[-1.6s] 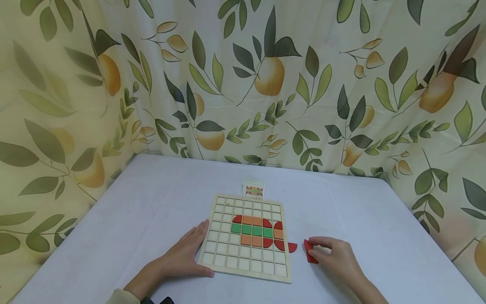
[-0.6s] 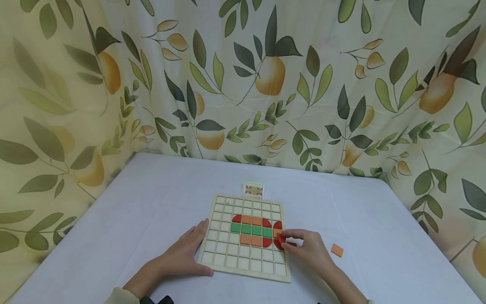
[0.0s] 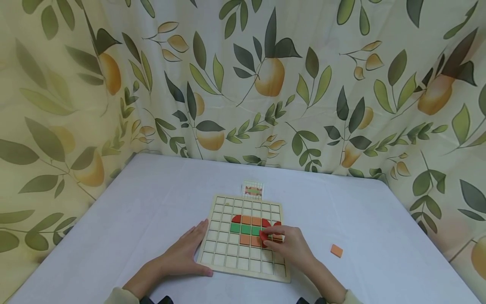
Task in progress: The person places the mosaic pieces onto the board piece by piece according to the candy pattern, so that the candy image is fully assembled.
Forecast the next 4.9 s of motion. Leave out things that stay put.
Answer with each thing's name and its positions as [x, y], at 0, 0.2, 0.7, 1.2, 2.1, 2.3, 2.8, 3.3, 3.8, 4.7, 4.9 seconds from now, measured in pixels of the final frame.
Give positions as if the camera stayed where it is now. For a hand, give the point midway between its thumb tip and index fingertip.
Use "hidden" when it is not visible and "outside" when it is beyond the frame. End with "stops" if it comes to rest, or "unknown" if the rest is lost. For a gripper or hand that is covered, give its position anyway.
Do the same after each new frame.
red quarter-circle tile: [264, 236] [259, 235] [247, 238] [240, 239] [236, 238] stops
right hand: [271, 237] [267, 237] [256, 237] [247, 240] [243, 238] [242, 238] [241, 237] [241, 238] [242, 238] [271, 243] [278, 243]

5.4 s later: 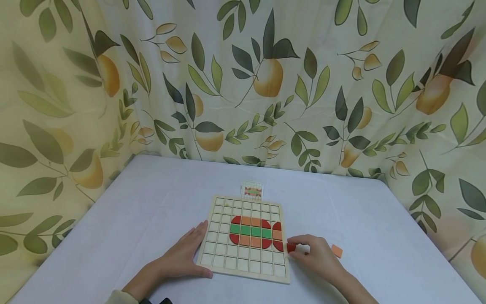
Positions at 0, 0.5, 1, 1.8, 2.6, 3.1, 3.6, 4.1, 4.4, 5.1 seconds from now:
red quarter-circle tile: [311, 258] [311, 258] [311, 258] [310, 257] [294, 247] [271, 236] [256, 230] [245, 225] [240, 223] [230, 219]
right hand: [296, 247] [307, 249] [314, 255] [314, 257] [297, 244] [275, 235] [261, 228] [249, 224] [244, 223] [235, 217]

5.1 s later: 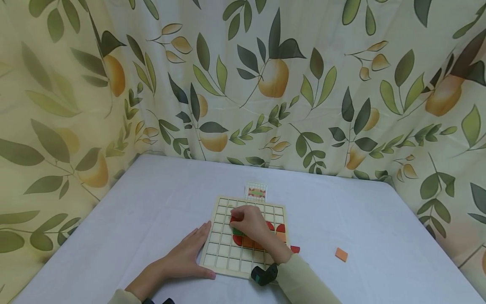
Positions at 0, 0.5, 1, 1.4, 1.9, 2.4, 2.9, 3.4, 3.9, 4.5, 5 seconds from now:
right hand: [238, 218] [238, 217] [239, 217] [237, 217] [236, 217] [236, 217] [258, 222] [284, 230] [304, 236] [325, 243] [342, 247]

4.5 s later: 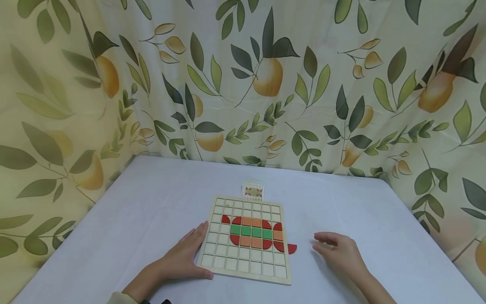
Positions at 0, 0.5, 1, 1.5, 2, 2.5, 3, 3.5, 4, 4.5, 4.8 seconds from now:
orange square tile: [338, 251] [338, 251] [338, 251] [338, 251] [331, 249] [310, 242] [293, 234] [276, 228] [258, 225] [239, 227] [232, 230]
right hand: [321, 240] [338, 244] [347, 250] [347, 252] [339, 247] [319, 240] [301, 232] [283, 227] [265, 225] [246, 227] [239, 228]

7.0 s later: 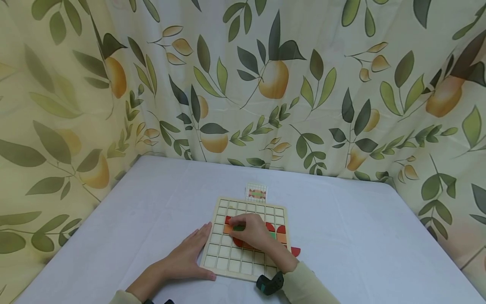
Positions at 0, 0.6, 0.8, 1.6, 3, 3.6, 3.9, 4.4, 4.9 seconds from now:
red quarter-circle tile: [295, 251] [295, 251] [295, 251] [295, 251] [295, 252] [295, 248] [289, 246] [274, 242] [259, 240]
right hand: [237, 228] [261, 227] [272, 226] [299, 242] [300, 250] [300, 245] [294, 243] [279, 238] [266, 236]

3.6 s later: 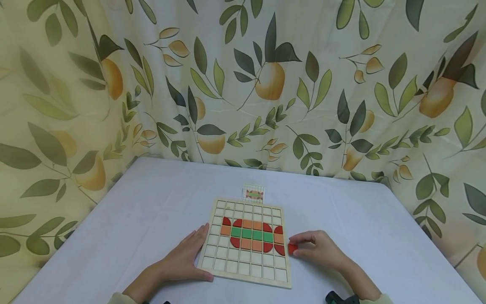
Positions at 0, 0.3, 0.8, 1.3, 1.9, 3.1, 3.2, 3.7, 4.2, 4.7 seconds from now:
red quarter-circle tile: [292, 248] [286, 246] [271, 242] [257, 240] [242, 241] [228, 241] [227, 241] [224, 240] stops
right hand: [297, 245] [291, 243] [276, 239] [263, 237] [248, 239] [235, 239] [234, 238] [232, 238] [231, 238] [251, 241]

